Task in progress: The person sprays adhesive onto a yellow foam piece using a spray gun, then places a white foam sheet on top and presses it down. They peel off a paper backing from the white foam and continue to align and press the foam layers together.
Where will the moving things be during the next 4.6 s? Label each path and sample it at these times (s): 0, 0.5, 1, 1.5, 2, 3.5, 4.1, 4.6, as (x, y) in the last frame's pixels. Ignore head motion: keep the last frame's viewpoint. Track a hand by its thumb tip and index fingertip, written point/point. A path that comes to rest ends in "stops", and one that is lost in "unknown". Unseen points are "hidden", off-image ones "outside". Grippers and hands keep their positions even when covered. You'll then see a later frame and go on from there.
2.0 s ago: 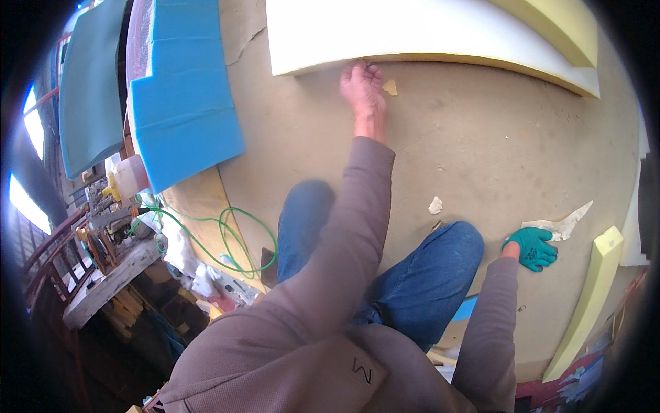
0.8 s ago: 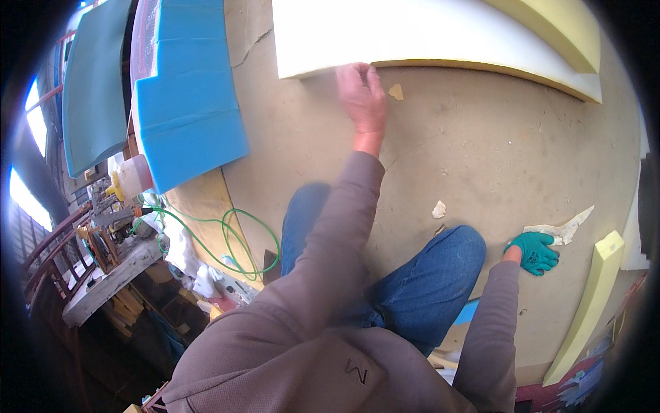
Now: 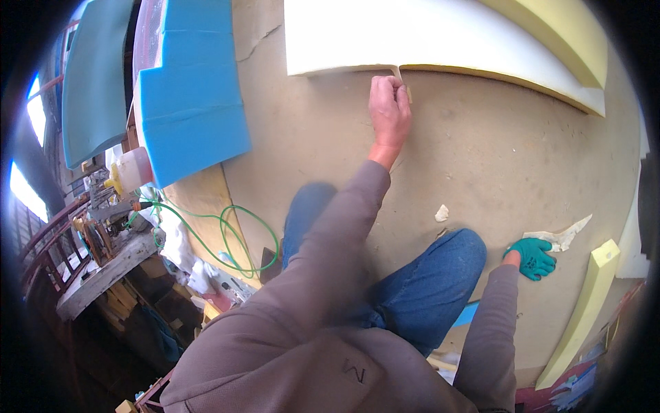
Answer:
torn yellowish strip of foam skin: (396, 73) (412, 79) (394, 71) (399, 69) (398, 71) (398, 67) (446, 94) (496, 284)
left hand: (401, 87)/(399, 87) (422, 102)/(418, 100) (385, 89)/(382, 86) (390, 68)/(394, 68) (390, 69)/(389, 66) (404, 70)/(399, 78) (438, 110)/(439, 112) (496, 261)/(509, 238)
right hand: (550, 245)/(549, 260) (551, 246)/(549, 259) (549, 245)/(550, 260) (549, 244)/(552, 261) (550, 245)/(550, 260) (548, 244)/(551, 261) (547, 243)/(551, 260) (545, 268)/(551, 267)

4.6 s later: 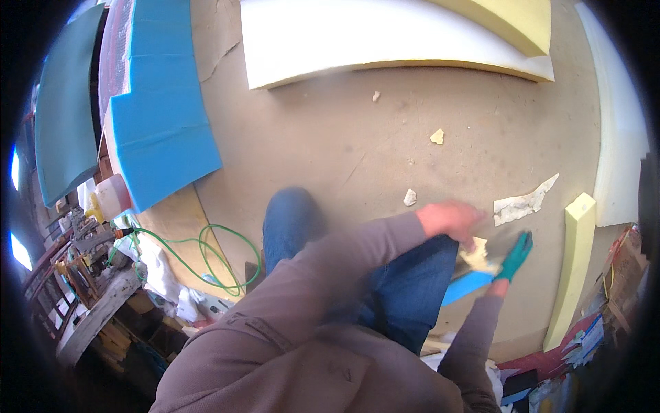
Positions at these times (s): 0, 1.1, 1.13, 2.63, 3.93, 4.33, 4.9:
ragged tan scrap of foam skin: hidden (382, 80) (381, 79) (376, 73) (545, 61) (541, 60) (544, 65)
left hand: (471, 234)/(480, 211) (363, 65)/(366, 68) (363, 65)/(366, 67) (353, 79)/(350, 79) (536, 74)/(540, 67) (527, 66)/(531, 71) (532, 76)/(537, 78)
right hand: (523, 234)/(529, 232) (377, 91)/(393, 74) (377, 90)/(392, 76) (375, 74)/(377, 85) (535, 237)/(539, 248) stops

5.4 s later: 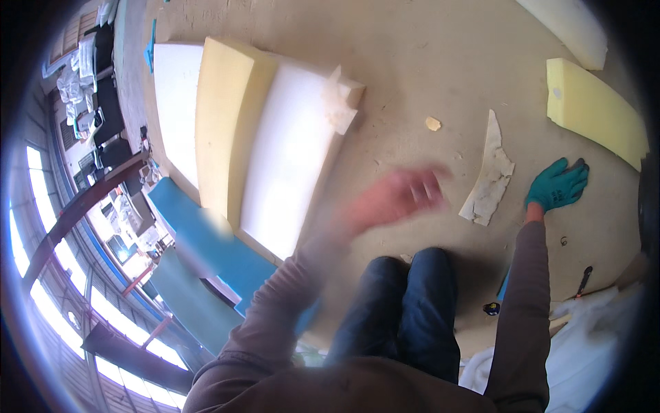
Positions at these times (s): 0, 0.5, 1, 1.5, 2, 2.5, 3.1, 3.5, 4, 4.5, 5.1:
white foam slab with attached yellow foam block: (237, 134) (237, 134) (237, 134) (237, 134) (224, 162) (148, 272) (183, 338) (205, 354) (212, 359) (220, 365) (216, 360)
ragged tan scrap of foam skin: (337, 103) (476, 181) (479, 239) stops
wide translucent amber strip of foam skin: hidden hidden hidden hidden hidden (220, 258) (243, 392) (246, 383) (243, 386) (243, 385) (240, 379)
left hand: (424, 194)/(422, 176) (424, 161)/(422, 153) (358, 88)/(368, 93) (363, 127)/(372, 119) (293, 179)/(311, 158) (234, 314)/(248, 290) (273, 330)/(286, 329) (246, 391)/(242, 386) (228, 397)/(226, 400) (231, 399)/(229, 403) (238, 398)/(235, 403)
right hand: (564, 157)/(580, 158) (565, 158)/(581, 159) (567, 158)/(583, 160) (572, 159)/(586, 158) (440, 124)/(436, 107) (216, 242)/(167, 222) (195, 371)/(178, 373) (199, 389)/(189, 379) (210, 384)/(207, 381) (221, 385)/(218, 380) (216, 378)/(216, 379)

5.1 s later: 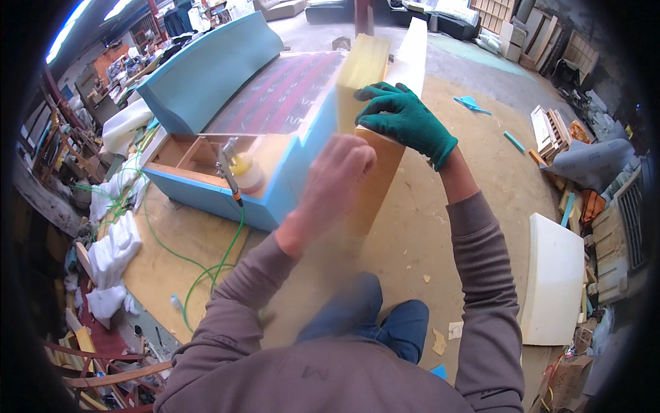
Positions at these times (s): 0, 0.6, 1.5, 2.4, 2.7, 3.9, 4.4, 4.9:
white foam slab with attached yellow foam block: (377, 139) (375, 136) (378, 122) (376, 111) (376, 114) (374, 121) (371, 131) (373, 128)
wide translucent amber strip of foam skin: (377, 176) (371, 172) (369, 164) (369, 151) (364, 150) (366, 172) (365, 193) (357, 203)
left hand: (364, 161)/(368, 156) (356, 138)/(351, 136) (360, 146)/(358, 144) (370, 149)/(361, 144) (371, 161)/(364, 157) (364, 197)/(365, 193) (361, 217)/(362, 213) (330, 195)/(335, 186)
right hand: (369, 128)/(363, 125) (371, 125)/(364, 124) (369, 126)/(354, 120) (358, 123)/(348, 117) (358, 124)/(349, 119) (361, 120)/(351, 117) stops

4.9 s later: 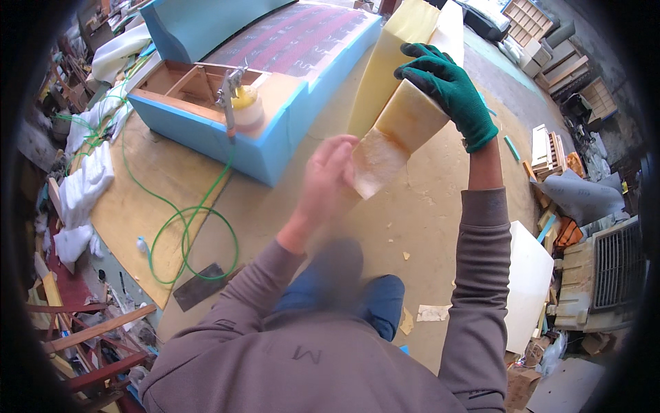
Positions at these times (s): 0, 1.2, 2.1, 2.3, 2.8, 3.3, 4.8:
wide translucent amber strip of foam skin: (375, 165) (381, 166) (386, 175) (385, 174) (384, 178) (381, 171) (377, 177)
left hand: (349, 150)/(353, 142) (353, 167)/(356, 174) (376, 135)/(383, 149) (372, 143)/(375, 160) (370, 142)/(372, 144) (386, 127)/(380, 153) (381, 147)/(386, 159)

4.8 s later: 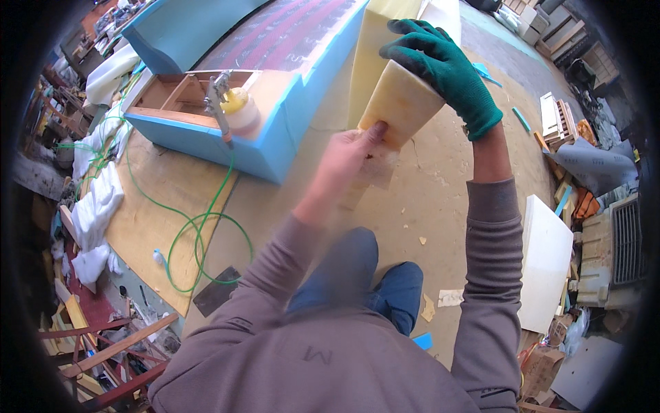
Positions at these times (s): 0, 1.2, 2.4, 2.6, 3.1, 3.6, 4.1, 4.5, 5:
white foam slab with attached yellow foam block: (398, 81) (395, 92) (391, 97) (389, 97) (388, 98) (387, 99) (388, 100) (390, 101) (393, 105)
wide translucent amber strip of foam skin: (378, 165) (371, 178) (360, 189) (365, 185) (358, 189) (363, 189) (360, 193) (358, 191) (357, 199)
left hand: (379, 133)/(387, 145) (370, 154)/(375, 164) (364, 171)/(364, 183) (369, 160)/(370, 173) (360, 175)/(361, 183) (360, 165)/(366, 176) (357, 175)/(362, 176) (357, 173)/(362, 176) (358, 182)/(359, 189)
right hand: (406, 65)/(387, 54) (411, 59)/(395, 46) (416, 59)/(398, 44) (407, 61)/(390, 47) (408, 63)/(393, 48) (405, 69)/(390, 54) (410, 69)/(397, 56) (410, 75)/(398, 62) (417, 77)/(406, 66)

